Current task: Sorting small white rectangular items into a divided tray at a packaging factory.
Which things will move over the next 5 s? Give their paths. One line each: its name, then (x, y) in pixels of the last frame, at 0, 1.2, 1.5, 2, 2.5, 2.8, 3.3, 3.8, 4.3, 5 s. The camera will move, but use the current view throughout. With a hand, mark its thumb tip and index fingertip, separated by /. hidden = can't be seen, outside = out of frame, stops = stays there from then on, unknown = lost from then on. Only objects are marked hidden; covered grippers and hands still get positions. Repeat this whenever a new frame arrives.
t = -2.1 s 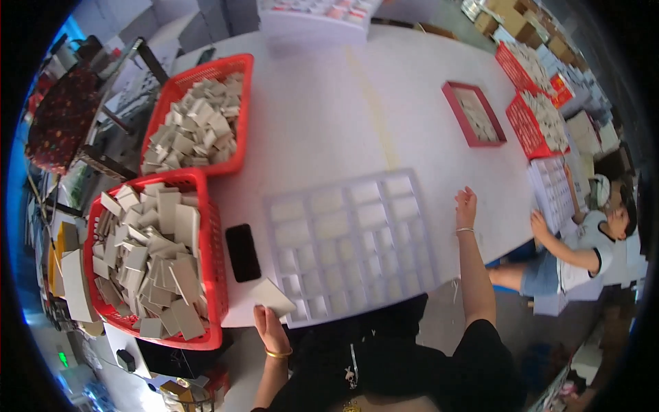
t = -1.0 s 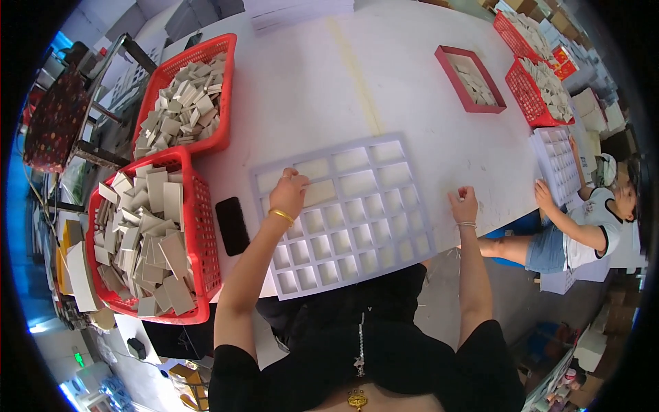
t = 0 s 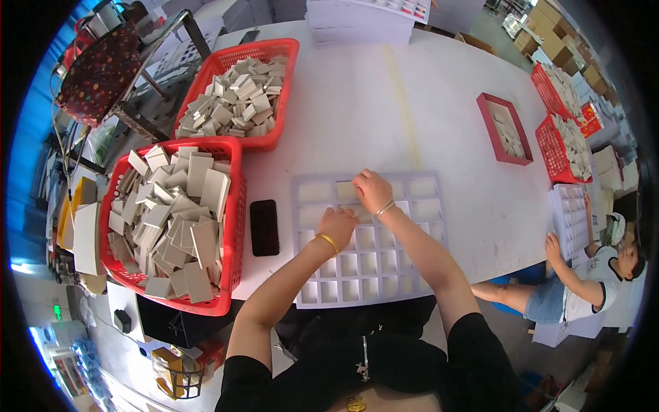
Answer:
small white tile: hidden hidden hidden hidden (314, 139) (384, 227) (368, 237) stops
small white tile: hidden hidden hidden hidden hidden (236, 97) (347, 243) stops
left hand: (340, 231)/(352, 224) (334, 211)/(343, 202) (275, 114)/(270, 113) (258, 126)/(257, 109) (245, 113)/(249, 110) (231, 100)/(227, 93) (347, 235)/(348, 230) (343, 238)/(345, 232) (339, 237)/(341, 229) (316, 178)/(315, 175)
right hand: (358, 188)/(357, 185) (374, 207)/(367, 197) (364, 180)/(361, 158) (272, 112)/(264, 100) (323, 146)/(322, 137) (390, 229)/(393, 215) (374, 233)/(366, 225) (370, 239)/(365, 229) (371, 242)/(368, 234) (376, 243)/(377, 244)

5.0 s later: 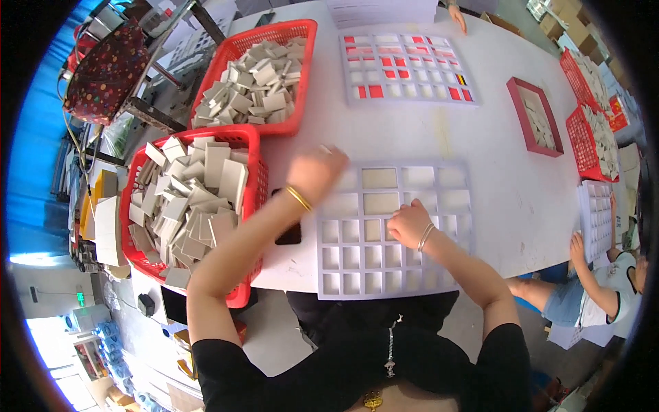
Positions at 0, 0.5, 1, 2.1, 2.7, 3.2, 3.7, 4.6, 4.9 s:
white divided grid tray: (394, 231) (394, 231) (394, 231) (394, 231) (394, 231) (394, 231) (501, 223) (558, 227) (558, 227)
divided grid tray with red patches: (406, 69) (406, 69) (406, 69) (406, 69) (406, 69) (406, 69) (406, 69) (404, 71) (406, 87)
small white tile: hidden hidden (269, 105) (403, 239) (389, 252) (389, 254) (389, 254) hidden hidden
left hand: (336, 164)/(335, 162) (271, 121)/(250, 104) (244, 104)/(237, 95) (364, 248)/(364, 244) (358, 265)/(369, 258) (318, 268)/(307, 252) (429, 264)/(427, 239) (348, 135)/(332, 109) (339, 138)/(328, 118)
right hand: (399, 232)/(400, 232) (276, 101)/(269, 87) (279, 102)/(276, 96) (411, 242)/(410, 230) (393, 251)/(393, 249) (447, 239)/(461, 221) (559, 229)/(569, 229) (470, 123)/(481, 111) (467, 150)/(474, 136)

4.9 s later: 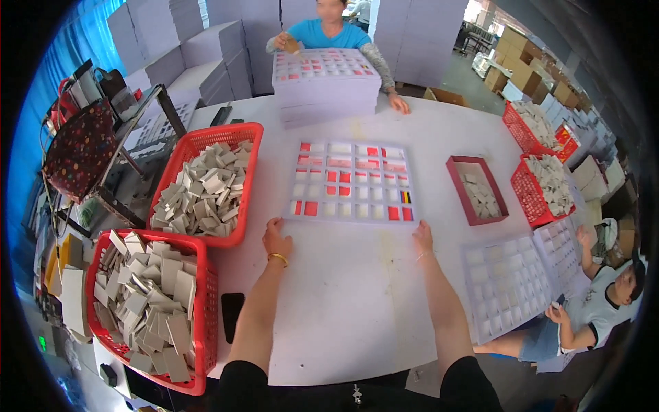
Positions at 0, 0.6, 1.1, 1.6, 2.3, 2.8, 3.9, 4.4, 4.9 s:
divided grid tray with red patches: (351, 182) (346, 305) (340, 317) stops
large white rectangular card: hidden hidden (184, 297) (190, 284) (238, 246) (360, 257) (315, 269) stops
large white rectangular card: hidden hidden (176, 363) (189, 353) (254, 333) (320, 294) stops
left hand: (287, 238)/(277, 219) (284, 386)/(271, 372) (212, 376)/(207, 376) (192, 359)/(179, 353) (245, 341)/(235, 329) (308, 287)/(312, 280) (306, 288)/(309, 285) (176, 220)/(165, 215) (188, 212)/(180, 208)
right hand: (413, 235)/(419, 220) (441, 333)/(442, 323) (375, 296)/(373, 281) (201, 285)/(198, 264) (257, 241)/(262, 218) (371, 264)/(374, 250) (329, 275)/(326, 274) (267, 225)/(268, 221) (231, 200)/(232, 197)

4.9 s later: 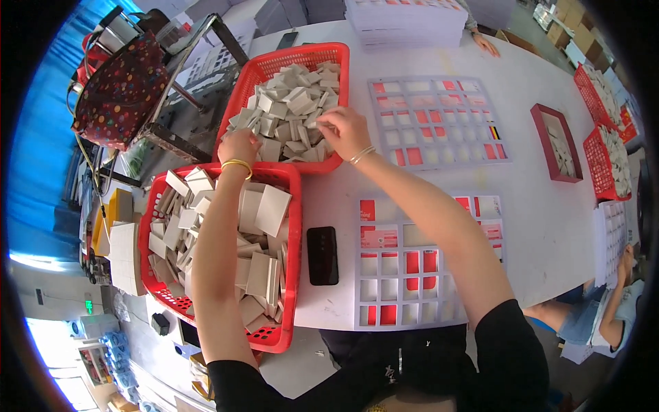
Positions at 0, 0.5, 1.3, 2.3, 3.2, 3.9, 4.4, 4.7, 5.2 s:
small white tile: (313, 118) (432, 203) (432, 261) stops
small white tile: hidden hidden hidden hidden hidden hidden (401, 190) (447, 256) (423, 283)
small white tile: hidden hidden hidden hidden hidden hidden (363, 191) (403, 280) (405, 286)
left hand: (262, 145)/(252, 142) (301, 138)/(305, 133) (404, 257)/(406, 257) (392, 265)/(395, 263) (281, 151)/(275, 148) (309, 149)/(302, 142) (357, 185)/(357, 174) (403, 270)/(402, 268) (399, 282)/(404, 274)
right hand: (321, 128)/(322, 124) (434, 205)/(438, 186) (433, 252)/(432, 248) (430, 262)/(431, 260) (359, 172)/(361, 169) (319, 143)/(326, 139) (418, 193)/(418, 182) (462, 257)/(459, 248) (432, 280)/(430, 274)

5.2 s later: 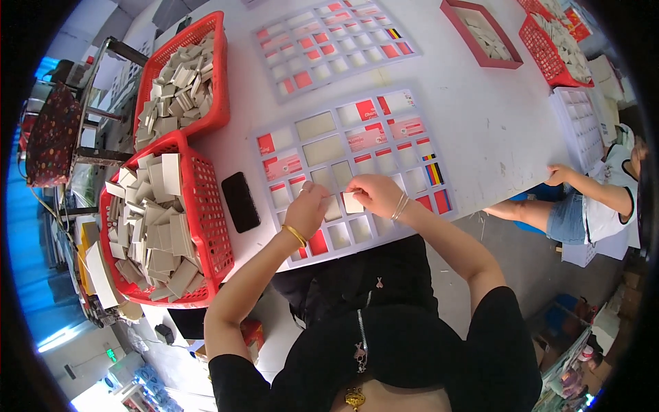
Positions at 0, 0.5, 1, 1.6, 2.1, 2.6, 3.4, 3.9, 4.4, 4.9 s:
divided grid tray with red patches: (352, 174) (352, 174) (352, 174) (349, 174) (462, 136) (579, 159) stops
large white rectangular card: hidden hidden hidden hidden (166, 175) (166, 175) (159, 191) (143, 223) (147, 217) (161, 235)
left hand: (324, 206)/(326, 196) (324, 220)/(333, 213) (282, 234)/(279, 220) (287, 235)/(267, 218) (393, 209)/(374, 171) (213, 243)/(207, 236) (167, 271)/(156, 259) (168, 229)/(159, 227) (135, 278)/(141, 274) (178, 322)/(177, 320)
right hand: (356, 194)/(352, 189) (358, 204)/(357, 200) (361, 212)/(349, 199) (431, 163)/(444, 153) (545, 137)/(549, 134) (403, 90)/(400, 72) (176, 173)/(182, 164) (171, 212)/(172, 204) (178, 200)/(183, 194) (189, 220)/(188, 211)

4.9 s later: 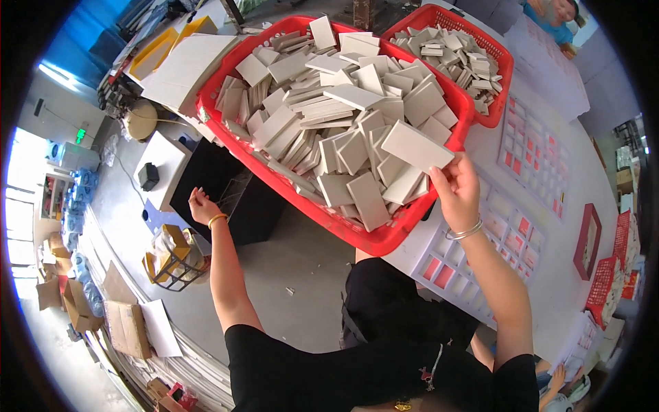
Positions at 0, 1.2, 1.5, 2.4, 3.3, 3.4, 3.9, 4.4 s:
large white rectangular card: (417, 147) (427, 143) (483, 154) (537, 216) (499, 206) (499, 205) (497, 205) hidden
large white rectangular card: hidden hidden (368, 204) (497, 225) (493, 227) (493, 226) (505, 226) (505, 226)
black scrap bin: (227, 201) (267, 238) (284, 257) stops
left hand: (196, 192)/(195, 189) (276, 267)/(272, 261) (331, 217)/(326, 197) (481, 213)/(486, 207) (465, 232)/(475, 231) (465, 232)/(474, 231) (485, 122)/(486, 122) (427, 84)/(421, 66)
right hand: (433, 167)/(438, 161) (438, 165)/(443, 160) (483, 173)/(486, 169) (530, 225)/(536, 218) (500, 204)/(502, 203) (498, 206)/(500, 204) (494, 215)/(491, 212) (472, 107)/(470, 101)

